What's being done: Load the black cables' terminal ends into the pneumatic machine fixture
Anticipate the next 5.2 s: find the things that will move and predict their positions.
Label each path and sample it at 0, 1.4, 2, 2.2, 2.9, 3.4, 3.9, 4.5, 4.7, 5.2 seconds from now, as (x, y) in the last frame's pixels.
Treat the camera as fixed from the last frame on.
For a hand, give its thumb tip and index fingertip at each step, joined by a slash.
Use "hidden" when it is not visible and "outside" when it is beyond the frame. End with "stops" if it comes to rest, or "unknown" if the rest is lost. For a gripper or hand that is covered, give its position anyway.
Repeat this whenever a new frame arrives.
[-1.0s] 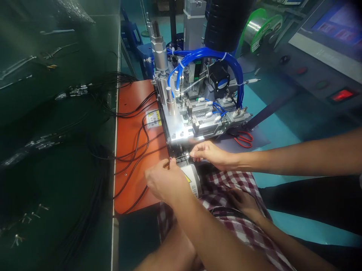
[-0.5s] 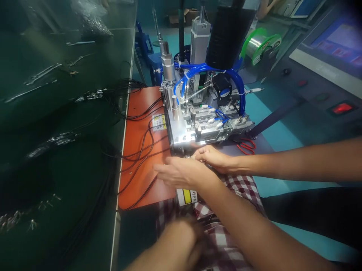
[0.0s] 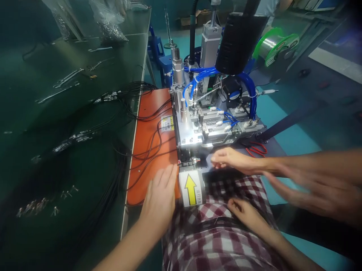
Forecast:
black cable with stripped wire ends: hidden (190, 163) (163, 171) (167, 165) (168, 164) stops
left hand: (167, 186)/(177, 167) (187, 168)/(192, 161) (147, 178)/(157, 176) (149, 172)/(159, 172) (166, 176)/(177, 162) (167, 177)/(176, 163) (166, 176)/(176, 163) stops

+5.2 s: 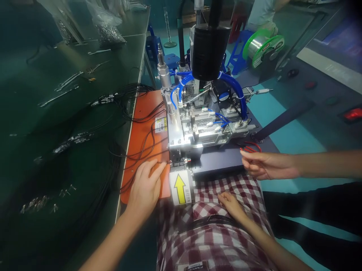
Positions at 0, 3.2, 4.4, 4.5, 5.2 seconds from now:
black cable with stripped wire ends: (160, 163) (162, 160) (161, 166) (163, 164) (160, 150)
left hand: (156, 175)/(164, 164) (160, 174)/(164, 163) (155, 177)/(166, 169) (155, 177)/(166, 169) (155, 162)/(163, 154)
right hand: (217, 195)/(222, 203) (195, 151)/(190, 162) (214, 195)/(217, 197) (214, 196)/(217, 199) (209, 193)/(215, 200)

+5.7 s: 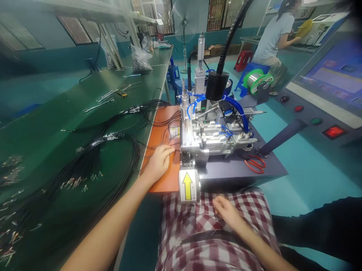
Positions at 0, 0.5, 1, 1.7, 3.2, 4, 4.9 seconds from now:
black cable with stripped wire ends: hidden hidden hidden (121, 177) (183, 189) (191, 175) (192, 172)
left hand: (168, 155)/(176, 151) (169, 155)/(176, 150) (130, 180)/(129, 180) (115, 181)/(118, 179) (175, 193)/(168, 206) (193, 175)/(193, 182) (194, 173)/(191, 181)
right hand: (211, 200)/(216, 208) (210, 200)/(214, 208) (209, 201)/(215, 209) (211, 203)/(217, 210) (202, 184)/(204, 186) (195, 173)/(196, 175) (200, 175)/(193, 167)

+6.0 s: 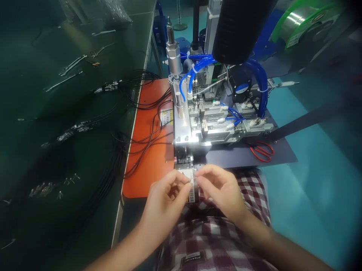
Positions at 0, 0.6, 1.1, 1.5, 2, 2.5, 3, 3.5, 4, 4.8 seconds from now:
black cable with stripped wire ends: (191, 180) (190, 179) (188, 178) (186, 174) (184, 171) (186, 172) (186, 175) (187, 178) (187, 174) (186, 177)
left hand: (192, 185)/(190, 191) (189, 177)/(190, 182) (189, 180)/(190, 181) (188, 174)/(187, 181) (187, 172)/(186, 180) (189, 174)/(185, 181) (189, 177)/(186, 183) (190, 181)/(184, 187) (190, 176)/(185, 183) (188, 177)/(184, 185)
right hand: (195, 178)/(196, 179) (193, 182)/(198, 189) (192, 179)/(198, 187) (189, 177)/(193, 186) (188, 164)/(189, 171) (192, 169)/(193, 175) (190, 174)/(194, 180) (190, 171)/(192, 177) (189, 173)/(193, 177) (189, 175)/(192, 180)

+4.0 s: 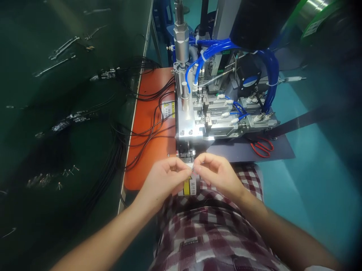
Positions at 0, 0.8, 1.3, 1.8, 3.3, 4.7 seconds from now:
black cable with stripped wire ends: (190, 168) (190, 171) (184, 152) (184, 153) (188, 157) (190, 158)
left hand: (193, 170)/(188, 177) (191, 171)/(187, 179) (186, 152)/(182, 158) (186, 152)/(182, 160) (190, 156)/(188, 164) (192, 156)/(189, 162)
right hand: (193, 167)/(196, 171) (192, 169)/(195, 174) (194, 148)/(193, 154) (185, 151)/(189, 157) (191, 154)/(192, 160) (192, 156)/(195, 161)

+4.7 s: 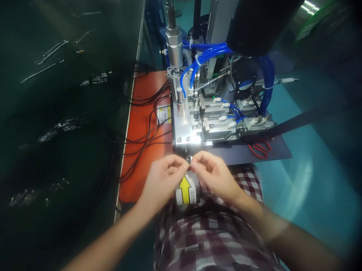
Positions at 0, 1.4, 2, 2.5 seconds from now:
black cable with stripped wire ends: (188, 166) (191, 158) stops
left hand: (191, 164)/(188, 170) (184, 162)/(192, 158) stops
right hand: (190, 164)/(194, 169) (195, 155)/(198, 161) stops

